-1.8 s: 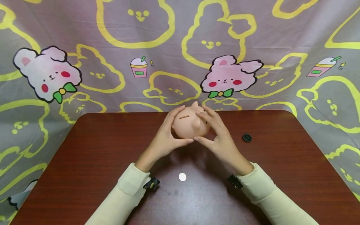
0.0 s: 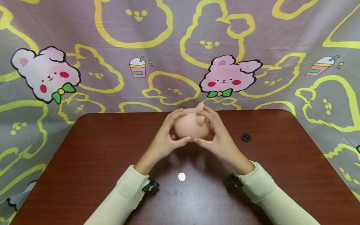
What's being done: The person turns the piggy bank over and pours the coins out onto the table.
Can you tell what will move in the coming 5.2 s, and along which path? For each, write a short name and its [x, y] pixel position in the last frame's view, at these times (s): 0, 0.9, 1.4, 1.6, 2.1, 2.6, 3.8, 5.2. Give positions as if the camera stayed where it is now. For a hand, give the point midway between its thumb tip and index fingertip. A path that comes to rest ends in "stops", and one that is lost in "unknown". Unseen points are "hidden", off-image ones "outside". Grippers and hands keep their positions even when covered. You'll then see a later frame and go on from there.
right hand: [195, 127] [192, 132] [195, 128] [197, 123] [202, 122] [201, 121] [198, 133] [195, 130]

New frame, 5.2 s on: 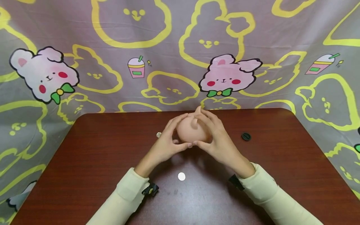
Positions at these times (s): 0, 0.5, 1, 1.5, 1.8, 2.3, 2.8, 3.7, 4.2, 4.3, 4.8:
silver coin: hidden hidden hidden [196, 154] [210, 164] stops
right hand: [194, 130] [191, 134] [200, 126] [200, 130] [200, 129] [199, 122] [195, 126] stops

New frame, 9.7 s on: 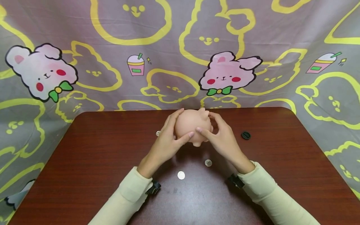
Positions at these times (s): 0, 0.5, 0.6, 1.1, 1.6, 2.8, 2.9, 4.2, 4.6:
pink piggy bank: [193, 126] [192, 128] [192, 127] [192, 123] [191, 122] [193, 122] [193, 123] [193, 117] [194, 119]
right hand: [201, 121] [200, 123] [200, 123] [196, 127] [195, 129] [203, 119] stops

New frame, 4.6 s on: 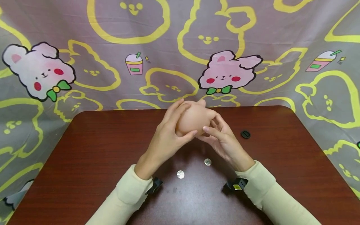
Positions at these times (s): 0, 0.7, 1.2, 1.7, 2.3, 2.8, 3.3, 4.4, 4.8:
pink piggy bank: [193, 119] [194, 120] [194, 120] [193, 120] [192, 121] [192, 120] [193, 122] [193, 130] [192, 126]
left hand: [194, 118] [193, 119] [190, 121] [190, 123] [189, 123] [190, 125] [189, 126] [186, 120] [188, 123]
right hand: [204, 118] [203, 120] [201, 119] [196, 124] [196, 125] [201, 123] stops

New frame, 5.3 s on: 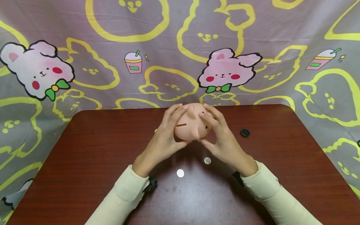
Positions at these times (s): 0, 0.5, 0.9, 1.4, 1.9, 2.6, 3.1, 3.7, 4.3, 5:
pink piggy bank: [192, 122] [193, 121] [193, 119] [195, 119] [192, 121] [190, 122] [190, 122] [190, 125] [187, 128] [176, 138]
left hand: [188, 125] [188, 125] [188, 122] [187, 117] [188, 121] [188, 124] [187, 125] [187, 121] [185, 124] [174, 139]
right hand: [200, 128] [202, 125] [203, 120] [205, 117] [202, 121] [198, 130] [199, 129] [201, 124] [198, 126] [186, 133]

